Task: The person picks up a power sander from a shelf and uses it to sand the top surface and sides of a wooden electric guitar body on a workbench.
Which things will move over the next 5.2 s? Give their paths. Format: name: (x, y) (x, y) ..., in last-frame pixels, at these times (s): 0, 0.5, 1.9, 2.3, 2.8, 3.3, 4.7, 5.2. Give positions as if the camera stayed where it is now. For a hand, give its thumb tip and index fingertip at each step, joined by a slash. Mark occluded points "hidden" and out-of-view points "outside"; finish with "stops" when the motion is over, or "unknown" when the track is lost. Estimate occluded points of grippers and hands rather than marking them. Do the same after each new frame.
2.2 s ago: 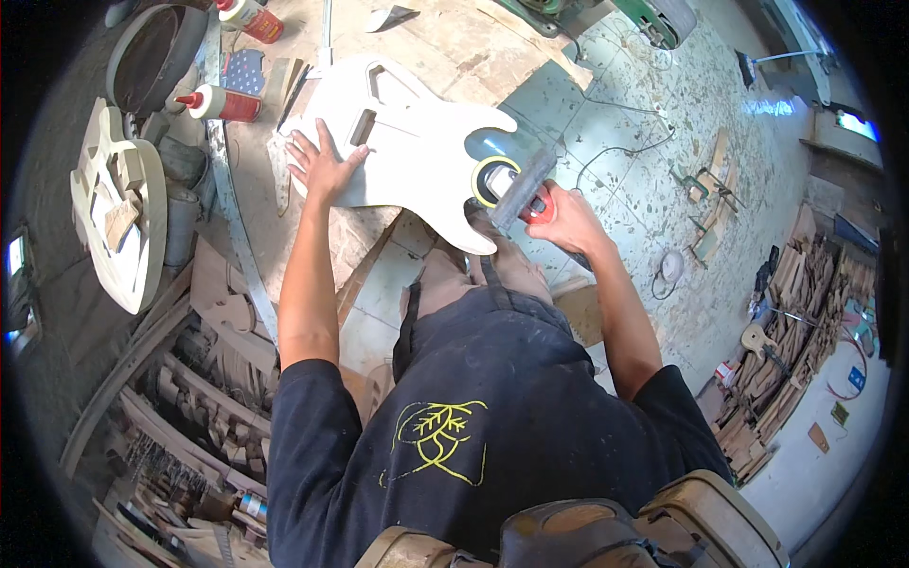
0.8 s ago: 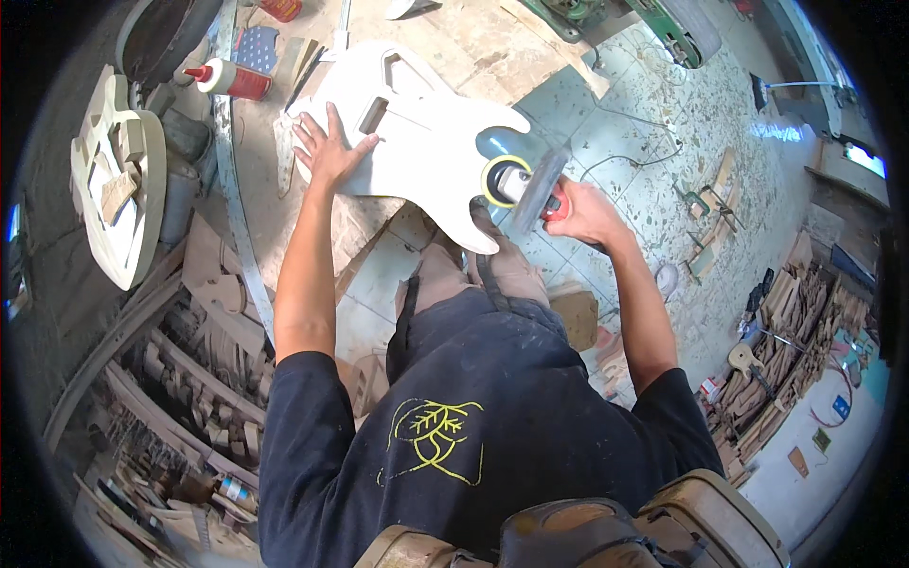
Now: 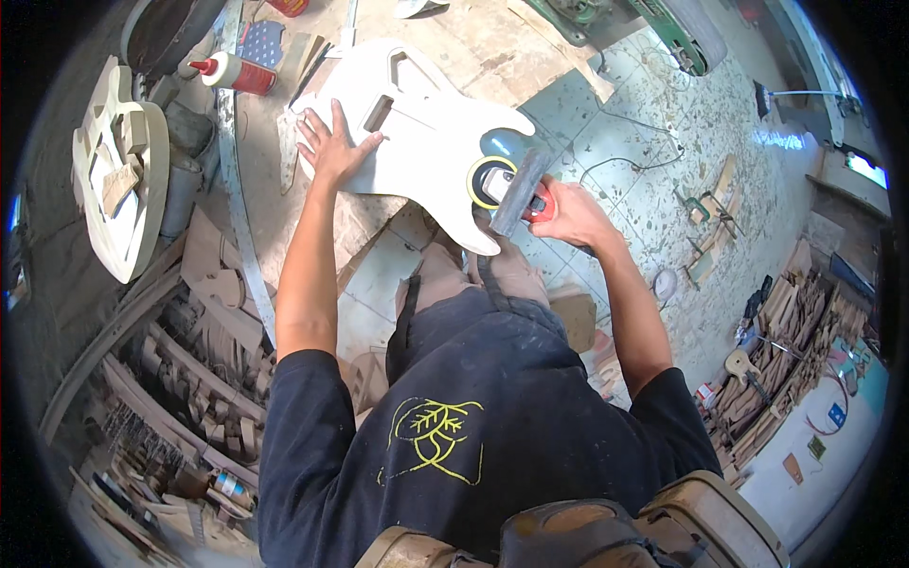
red and black power sander with yellow pad: (525, 195) (524, 200) (518, 208) (520, 201) (522, 195) (522, 187) (521, 180) (520, 176)

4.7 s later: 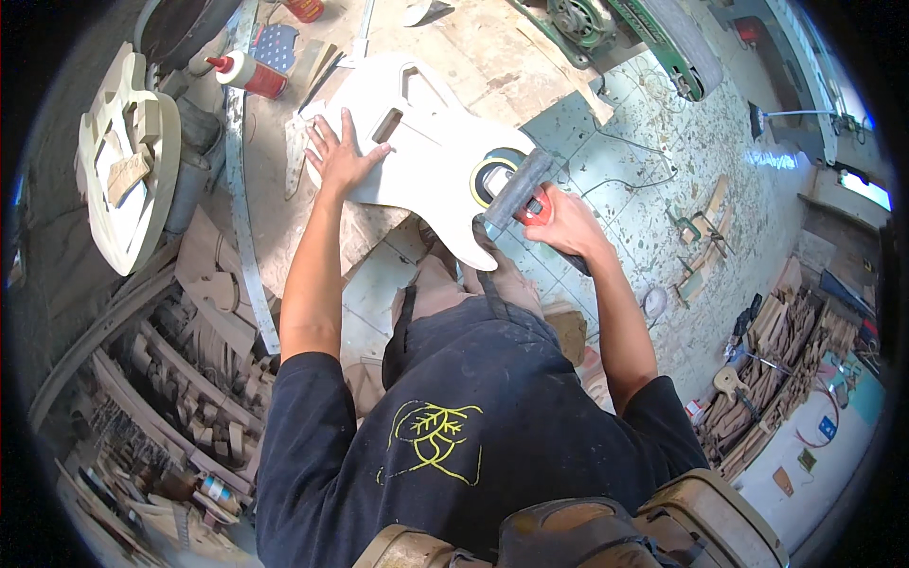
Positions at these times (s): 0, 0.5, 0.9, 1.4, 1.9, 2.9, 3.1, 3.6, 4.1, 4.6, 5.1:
red and black power sander with yellow pad: (521, 197) (521, 193) (522, 189) (521, 194) (518, 209) (518, 212) (518, 212) (546, 223) (527, 223) (604, 248) (619, 237)

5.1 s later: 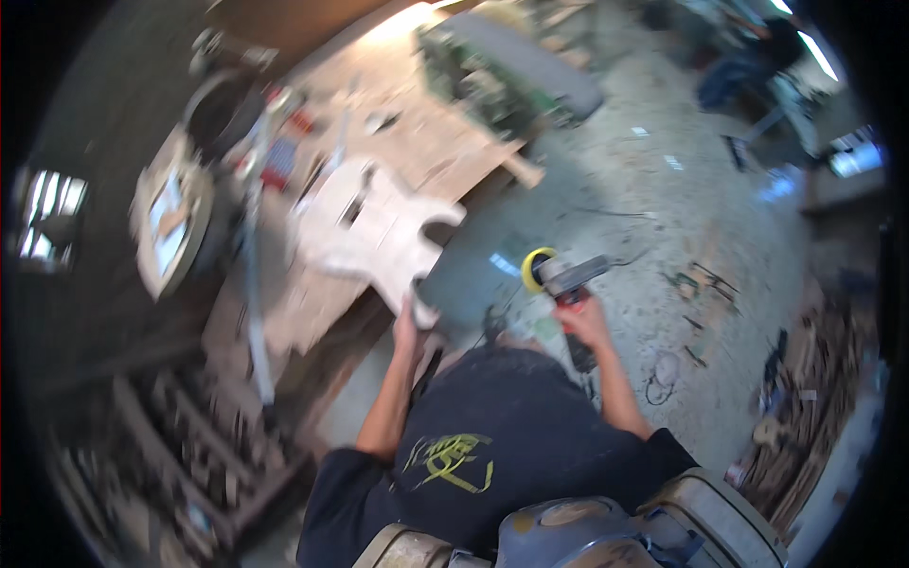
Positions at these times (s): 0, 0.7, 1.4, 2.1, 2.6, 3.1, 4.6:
pale wooden electric guitar body: (376, 234) (338, 211) (381, 235) stops
red and black power sander with yellow pad: (564, 285) (569, 276) (511, 271) (482, 266) (481, 262) stops
left hand: (403, 297)/(419, 296) (302, 265)/(329, 262) (417, 306)/(432, 307) stops
right hand: (554, 312)/(563, 298) (566, 301)/(569, 285) (519, 299)/(527, 271) (494, 289)/(498, 260) (493, 285)/(493, 256) stops

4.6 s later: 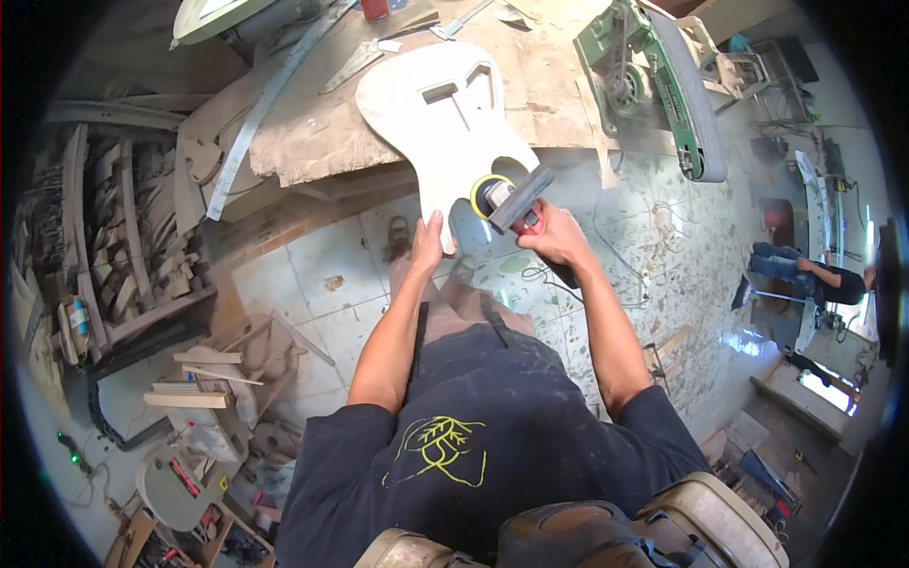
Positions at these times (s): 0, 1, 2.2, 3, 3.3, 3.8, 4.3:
red and black power sander with yellow pad: (520, 210) (516, 208) (524, 212) (521, 203) (521, 193) (525, 192) (512, 201)
right hand: (522, 242)/(532, 216) (516, 239)/(530, 216) (525, 242)/(539, 225) (525, 230)/(535, 206) (524, 224)/(536, 202) (528, 222)/(540, 199) (517, 232)/(530, 207)

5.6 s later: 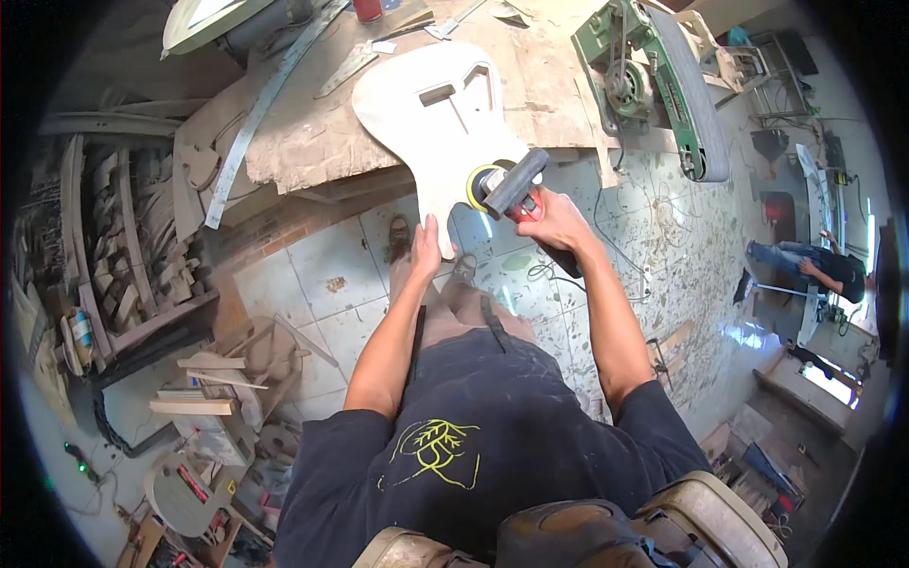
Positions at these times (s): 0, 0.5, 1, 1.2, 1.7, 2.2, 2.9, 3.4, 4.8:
red and black power sander with yellow pad: (516, 196) (506, 213) (503, 221) (507, 223) (504, 226) (512, 225) (507, 213) (518, 217) (525, 218)
right hand: (522, 228)/(533, 199) (512, 244)/(527, 220) (508, 252)/(524, 230) (508, 255)/(526, 232) (507, 258)/(524, 235) (511, 256)/(528, 234) (509, 246)/(525, 225) (521, 248)/(538, 229) (534, 247)/(542, 223)

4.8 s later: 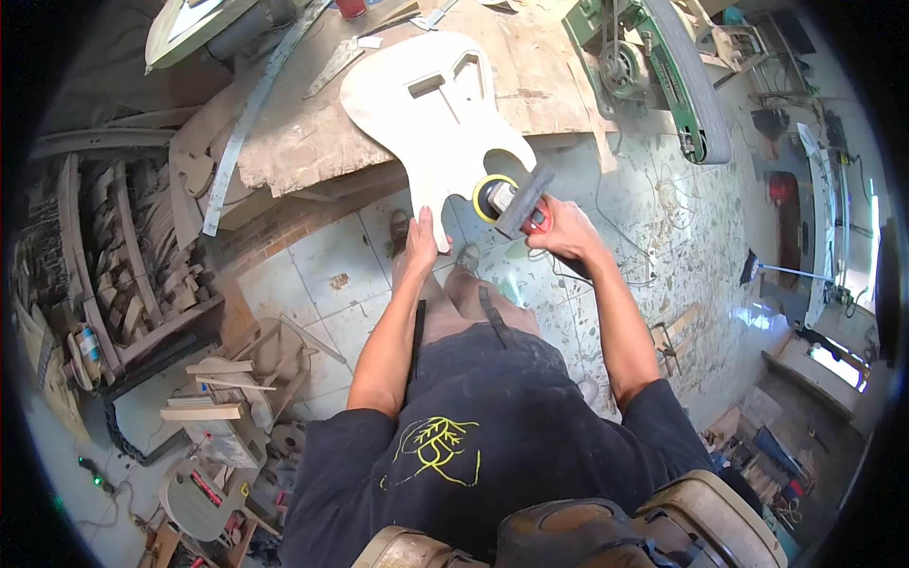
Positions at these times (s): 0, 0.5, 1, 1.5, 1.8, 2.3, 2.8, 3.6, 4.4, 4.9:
red and black power sander with yellow pad: (523, 209) (517, 204) (507, 194) (507, 188) (514, 189) (516, 187) (502, 189) (508, 205) (515, 199) (513, 195)
right hand: (532, 238)/(540, 212) (530, 232)/(536, 206) (519, 228)/(526, 200) (515, 221)/(524, 193) (521, 219)/(531, 191) (522, 216)/(534, 192) (509, 224)/(520, 197) (516, 238)/(528, 213) (528, 231)/(535, 206) (525, 229)/(531, 201)

